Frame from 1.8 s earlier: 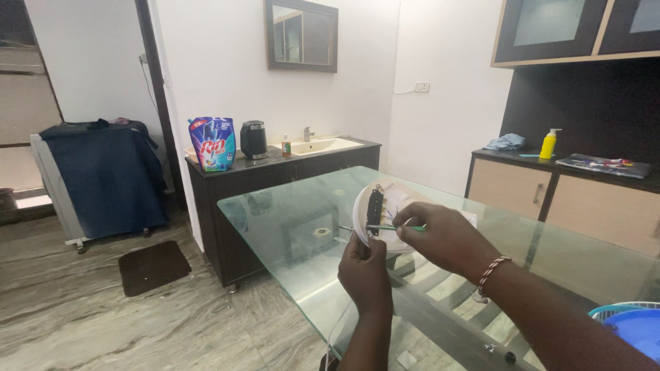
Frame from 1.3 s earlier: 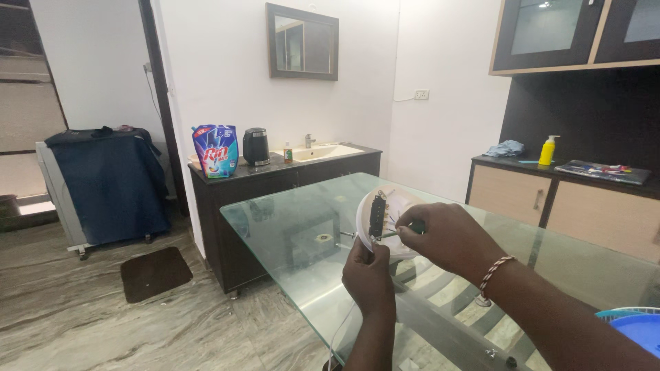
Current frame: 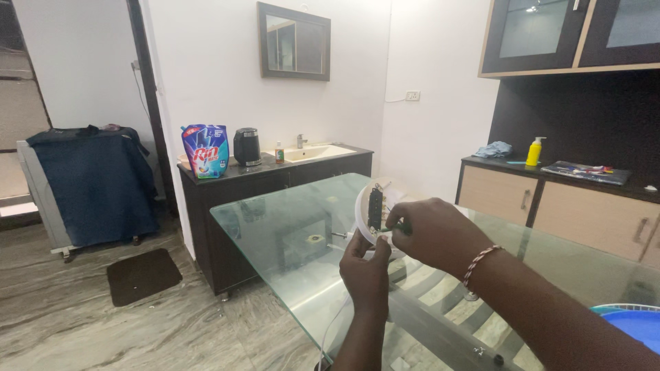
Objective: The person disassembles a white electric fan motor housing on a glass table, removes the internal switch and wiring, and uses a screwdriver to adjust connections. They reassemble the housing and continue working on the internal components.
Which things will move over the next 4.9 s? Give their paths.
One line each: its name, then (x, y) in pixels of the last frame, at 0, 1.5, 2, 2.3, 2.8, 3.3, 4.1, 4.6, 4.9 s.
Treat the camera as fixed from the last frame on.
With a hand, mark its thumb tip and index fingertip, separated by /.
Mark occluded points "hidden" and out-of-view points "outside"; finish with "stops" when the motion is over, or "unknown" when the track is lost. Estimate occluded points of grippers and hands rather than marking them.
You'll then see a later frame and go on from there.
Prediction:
green-handled screwdriver: (395, 228) (383, 230) (384, 231) (378, 231) hidden hidden hidden hidden hidden
left hand: (384, 237)/(376, 224) (359, 236)/(362, 219) (358, 237)/(359, 224) (358, 237)/(360, 225) (358, 239)/(357, 226) (362, 239)/(362, 226) (367, 244)/(362, 229) (370, 250)/(361, 232) (368, 250)/(356, 235)
right hand: (394, 233)/(392, 228) (386, 227)/(401, 239) (385, 240)/(386, 231) (378, 229)/(382, 232) (382, 235)/(379, 229) (379, 233)/(388, 236) (378, 246)/(388, 243) (367, 249)/(385, 244) (365, 250)/(377, 239)

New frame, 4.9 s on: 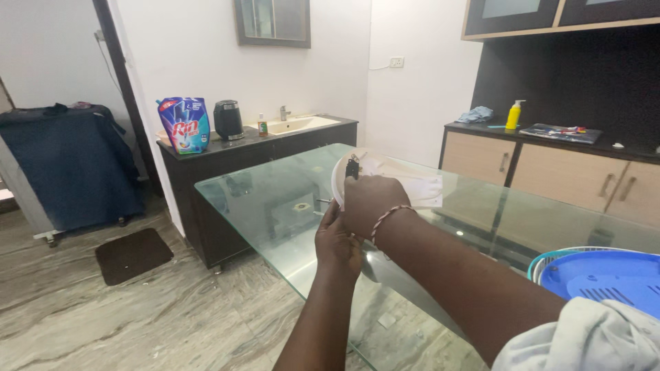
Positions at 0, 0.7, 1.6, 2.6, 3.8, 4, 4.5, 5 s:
white fan motor housing: (365, 173) (372, 175) (381, 193) (386, 200) (383, 209) (382, 208) (390, 224) (395, 245)
left hand: (350, 210)/(338, 198) (346, 221)/(344, 207) (359, 231)/(351, 213) (359, 235)/(352, 218) (353, 246)/(349, 229) (355, 247)/(350, 228) (353, 254)/(358, 243) (356, 274)/(365, 266)
right hand: (346, 209)/(357, 198) (349, 212)/(353, 205) (361, 228)/(367, 222) (363, 236)/(369, 228) (366, 245)/(372, 243) (362, 246)/(374, 242) (368, 260)/(385, 251) (378, 282)/(383, 281)

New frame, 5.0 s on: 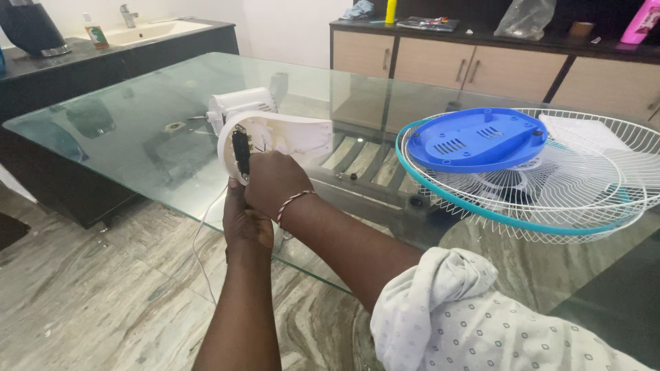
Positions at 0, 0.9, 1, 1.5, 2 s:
right hand: (252, 181)/(259, 180) (258, 181)/(261, 180) (262, 185)/(270, 186) (262, 186)/(267, 193) (254, 179)/(250, 184)

